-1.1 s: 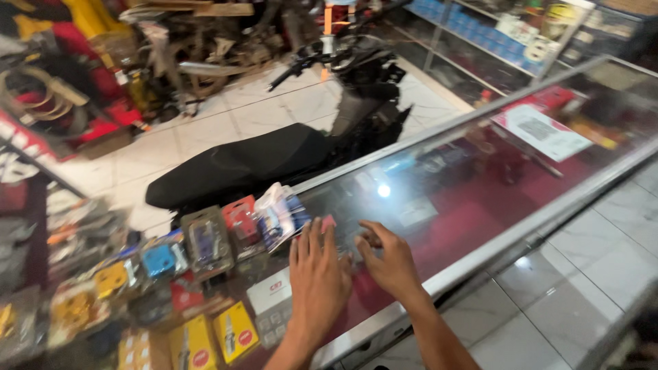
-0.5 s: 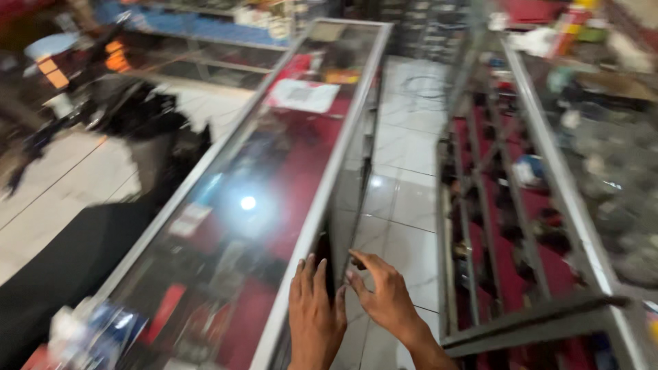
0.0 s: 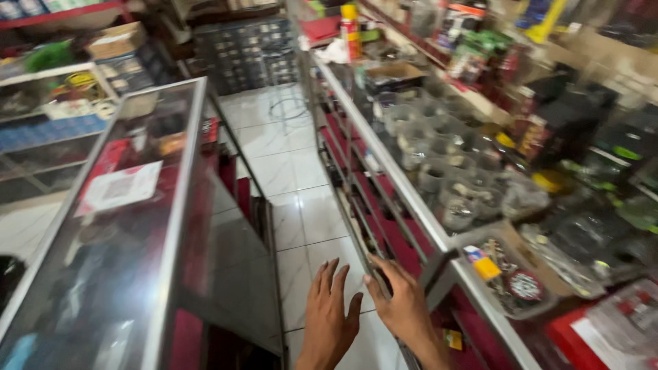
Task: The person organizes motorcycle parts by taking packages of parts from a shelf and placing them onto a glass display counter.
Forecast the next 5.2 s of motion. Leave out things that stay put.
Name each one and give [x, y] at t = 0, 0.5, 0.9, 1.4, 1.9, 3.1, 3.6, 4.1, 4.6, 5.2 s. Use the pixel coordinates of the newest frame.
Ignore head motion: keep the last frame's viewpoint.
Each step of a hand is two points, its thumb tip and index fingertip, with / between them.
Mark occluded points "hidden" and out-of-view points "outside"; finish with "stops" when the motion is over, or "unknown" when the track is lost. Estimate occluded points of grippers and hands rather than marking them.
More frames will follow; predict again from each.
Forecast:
black and green Luximos box: [644, 203] [644, 203] [644, 203] outside outside [500, 236] [362, 239] [220, 297] outside outside
left hand: [358, 297]/[344, 268] [484, 262]/[485, 227] [619, 222]/[643, 189] outside outside [503, 244]/[498, 214] [360, 254]/[347, 223] [208, 322]/[178, 290] outside outside
right hand: [365, 276]/[372, 255] [506, 252]/[516, 236] [630, 231]/outside [642, 199]/outside [632, 206]/outside [512, 250]/[531, 223] [372, 257]/[375, 222] [222, 320]/[220, 276] outside outside

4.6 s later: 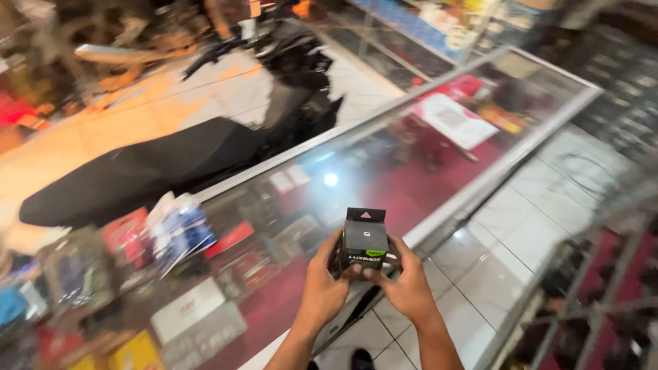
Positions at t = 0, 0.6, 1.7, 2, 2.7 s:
black and green Luximos box: [364, 244] [251, 226] [209, 207] [207, 205] [221, 198]
left hand: [362, 269]/[346, 229] [260, 257]/[220, 235] [244, 252]/[196, 229] [245, 247]/[199, 227] [273, 253]/[246, 218]
right hand: [363, 272]/[377, 234] [265, 244]/[257, 210] [230, 230]/[226, 195] [226, 229]/[228, 197] [255, 225]/[259, 200]

